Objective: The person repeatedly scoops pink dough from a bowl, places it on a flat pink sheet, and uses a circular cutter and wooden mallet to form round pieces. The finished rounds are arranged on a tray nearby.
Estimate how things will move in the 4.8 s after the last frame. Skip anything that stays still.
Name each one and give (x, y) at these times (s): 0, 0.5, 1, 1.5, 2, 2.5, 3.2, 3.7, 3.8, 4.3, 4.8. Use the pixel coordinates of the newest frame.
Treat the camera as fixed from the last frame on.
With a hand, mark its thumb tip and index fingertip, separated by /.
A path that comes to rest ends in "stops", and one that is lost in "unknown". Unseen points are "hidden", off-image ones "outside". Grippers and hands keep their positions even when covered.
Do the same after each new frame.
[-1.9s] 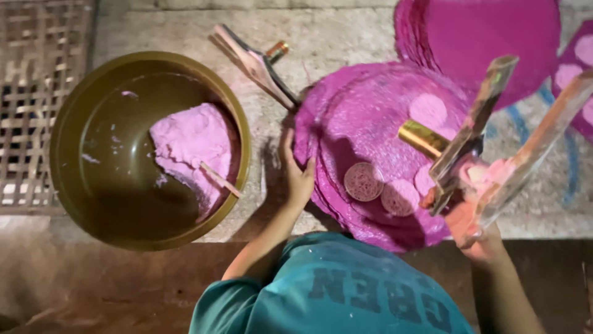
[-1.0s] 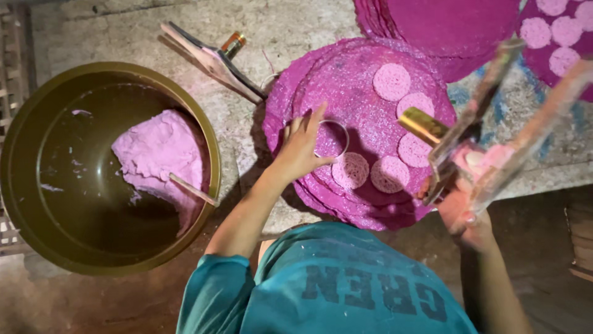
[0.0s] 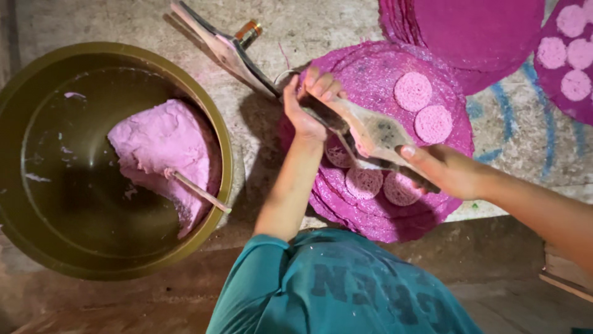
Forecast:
wooden dough press with brass nozzle: (371, 137) (358, 126) (363, 119) (424, 111) (524, 162) (440, 148) (387, 134) (380, 124) (396, 129) (342, 255) outside
white ring mold: (341, 150) (341, 150) (341, 150) (348, 138) (368, 130) (387, 163) stops
left hand: (293, 75)/(308, 86) (283, 54)/(299, 71) (296, 52)/(309, 65) (336, 140)/(348, 84) (353, 154)/(367, 94) (395, 119)/(398, 88) (332, 76)/(337, 91) (332, 60)/(336, 82) (345, 63)/(347, 86) (382, 304)/(406, 270) (235, 259)/(248, 216)
right hand: (405, 146)/(413, 183) (389, 143)/(396, 172) (395, 134)/(402, 162) (468, 159)/(421, 154) (550, 211)/(482, 185) (479, 188)/(439, 202) (420, 142)/(427, 165) (410, 139)/(413, 147) (425, 137)/(433, 154) (427, 306)/(440, 238) outside

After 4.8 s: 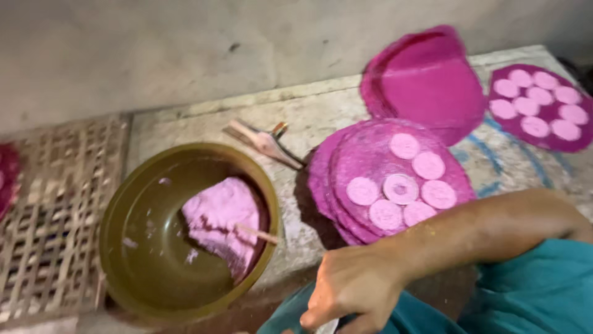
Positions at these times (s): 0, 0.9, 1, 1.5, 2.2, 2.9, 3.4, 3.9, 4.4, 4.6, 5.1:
wooden dough press with brass nozzle: (326, 327) (118, 253) (109, 253) (191, 255) (176, 253) (128, 247) (120, 226) (147, 218) (192, 218) (319, 216) (401, 234)
wooden spatula stick: (258, 234) (260, 185) (260, 182) (239, 204) (191, 256) (182, 226) (218, 224) (217, 189) (255, 199) stops
left hand: (315, 209)/(322, 184) (141, 247)/(132, 238) (134, 254)/(100, 247) (211, 268)/(196, 235) (185, 257)/(170, 233) (123, 242)/(103, 239) (138, 230)/(96, 222) (132, 226)/(90, 209) (224, 241)/(219, 215) (317, 256)/(324, 229) (399, 252)/(404, 235)
right hand: outside/(327, 320) (263, 194)/(265, 182) (279, 184)/(282, 177) (232, 246)/(227, 238) (226, 246)/(212, 245) (210, 231)/(163, 219) (218, 227)/(210, 211) (230, 187)/(216, 179) (255, 201)/(236, 159) (347, 193)/(305, 146) (418, 242)/(422, 210)

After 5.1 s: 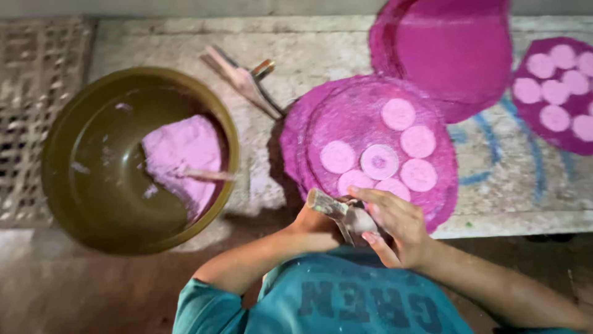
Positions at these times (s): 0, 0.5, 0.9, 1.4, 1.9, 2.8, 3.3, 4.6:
wooden dough press with brass nozzle: (354, 218) (413, 155) (391, 141) (390, 144) (476, 175) (496, 193) (491, 195) (374, 148)
white ring mold: (379, 161) (379, 161) (379, 161) (379, 161) (371, 157) (380, 148) (342, 125) (342, 125)
round magenta sheet: (378, 148) (378, 148) (378, 148) (378, 148) (378, 148) (378, 148) (365, 146) (377, 148)
left hand: (355, 232)/(363, 215) (342, 97)/(398, 69) (341, 82)/(353, 90) (339, 84)/(369, 87) (352, 180)/(359, 151) (362, 177)/(379, 119) (300, 114)/(301, 104) (304, 79)/(332, 85)
right hand: (365, 231)/(370, 201) (458, 171)/(422, 193) (419, 161)/(407, 179) (423, 171)/(404, 186) (506, 217)/(445, 184) (519, 243)/(459, 204) (511, 246)/(456, 209) (404, 158)/(395, 189)

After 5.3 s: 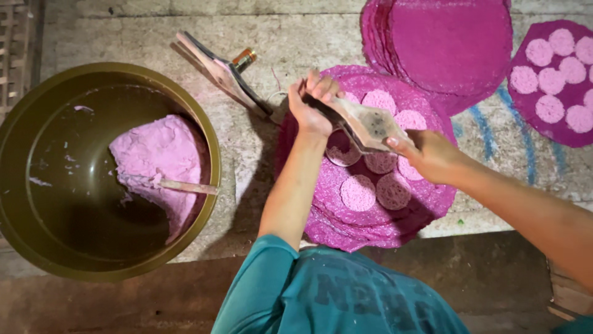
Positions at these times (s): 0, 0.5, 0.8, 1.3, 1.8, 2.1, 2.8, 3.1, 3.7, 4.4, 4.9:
wooden dough press with brass nozzle: (366, 128) (361, 132) (362, 122) (386, 136) (501, 186) (500, 190) outside outside (60, 296) (57, 274) (52, 283)
white ring mold: (343, 148) (343, 148) (343, 148) (343, 148) (365, 155) (344, 184) (336, 194) stops
wooden spatula stick: (189, 186) (189, 186) (189, 186) (189, 186) (189, 186) (189, 186) (189, 186) (189, 186) (189, 186) (213, 231) (212, 240)
left hand: (300, 78)/(311, 90) (299, 77)/(309, 89) (305, 69)/(314, 81) (326, 143)/(342, 100) (351, 176)/(338, 125) (340, 201)/(326, 149) (276, 326)/(289, 304) outside/(225, 305) outside/(108, 295) (85, 264)/(48, 256) (79, 274)/(33, 266)
right hand: (390, 138)/(401, 152) (387, 143)/(398, 167) (388, 134)/(393, 148) (414, 168)/(393, 160) (515, 231)/(471, 211) (506, 235)/(463, 218) outside/(310, 314) outside (113, 197)/(56, 205) (222, 228)/(242, 222) (223, 238)/(245, 233)

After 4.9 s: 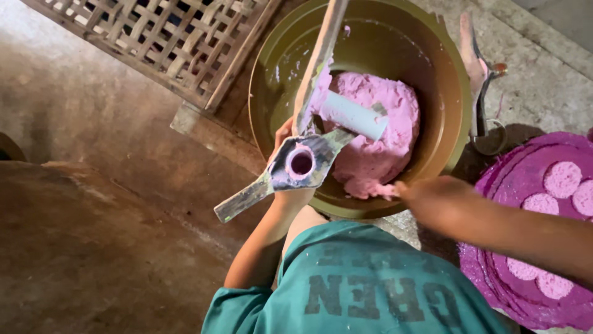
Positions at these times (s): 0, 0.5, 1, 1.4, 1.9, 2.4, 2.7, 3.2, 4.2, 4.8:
wooden dough press with brass nozzle: (304, 144) (292, 136) (326, 126) (364, 159) (365, 147) (355, 144) (331, 132) (346, 145) (312, 66) (535, 211)
wooden spatula stick: (387, 190) (409, 178) (437, 163) (427, 183) (447, 155) (432, 161) (415, 167) (414, 160) (365, 139) (384, 129)
left hand: (327, 150)/(302, 121) (316, 139)/(297, 120) (341, 129)/(324, 102) (373, 175)/(377, 141) (379, 149)/(379, 128) (366, 165)/(373, 118) (350, 143)/(340, 100) (358, 147)/(359, 114) (322, 86)/(294, 52) (465, 239)/(488, 210)
right hand: (402, 195)/(415, 202) (357, 145)/(362, 145) (470, 171)/(446, 167) (421, 205)/(413, 187) (441, 184)/(435, 173) (423, 181)/(426, 173) (491, 201)/(476, 182) (403, 174)/(403, 165) (373, 154)/(372, 139) outside

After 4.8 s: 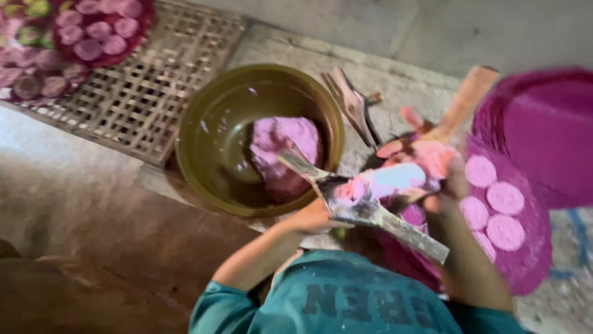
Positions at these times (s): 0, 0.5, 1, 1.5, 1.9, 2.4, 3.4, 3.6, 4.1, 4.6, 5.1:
wooden dough press with brass nozzle: (380, 186) (450, 227) (489, 225) (456, 191) (454, 192) (442, 190) (547, 215) (574, 241) (590, 268) (569, 264) (589, 296)
white ring mold: (414, 217) (414, 217) (414, 217) (414, 217) (414, 217) (414, 217) (414, 217) (420, 212) (369, 192) hidden hidden
left hand: (358, 229)/(369, 199) (444, 249)/(464, 227) (434, 158)/(486, 123) (395, 128)/(408, 133) (400, 133)/(412, 135) (392, 127)/(406, 134) (422, 212)/(420, 159) (420, 237)/(420, 180) (378, 214)/(360, 173) (360, 198)/(355, 182) (404, 185)/(407, 165)
right hand: (441, 188)/(402, 123) (498, 250)/(536, 220) (547, 250)/(488, 269) (495, 206)/(483, 242) (492, 203)/(489, 233) (473, 205)/(468, 235) (580, 258)/(538, 227) outside/(535, 253) (578, 290)/(590, 305) (569, 260)/outside (540, 227)/(551, 223)

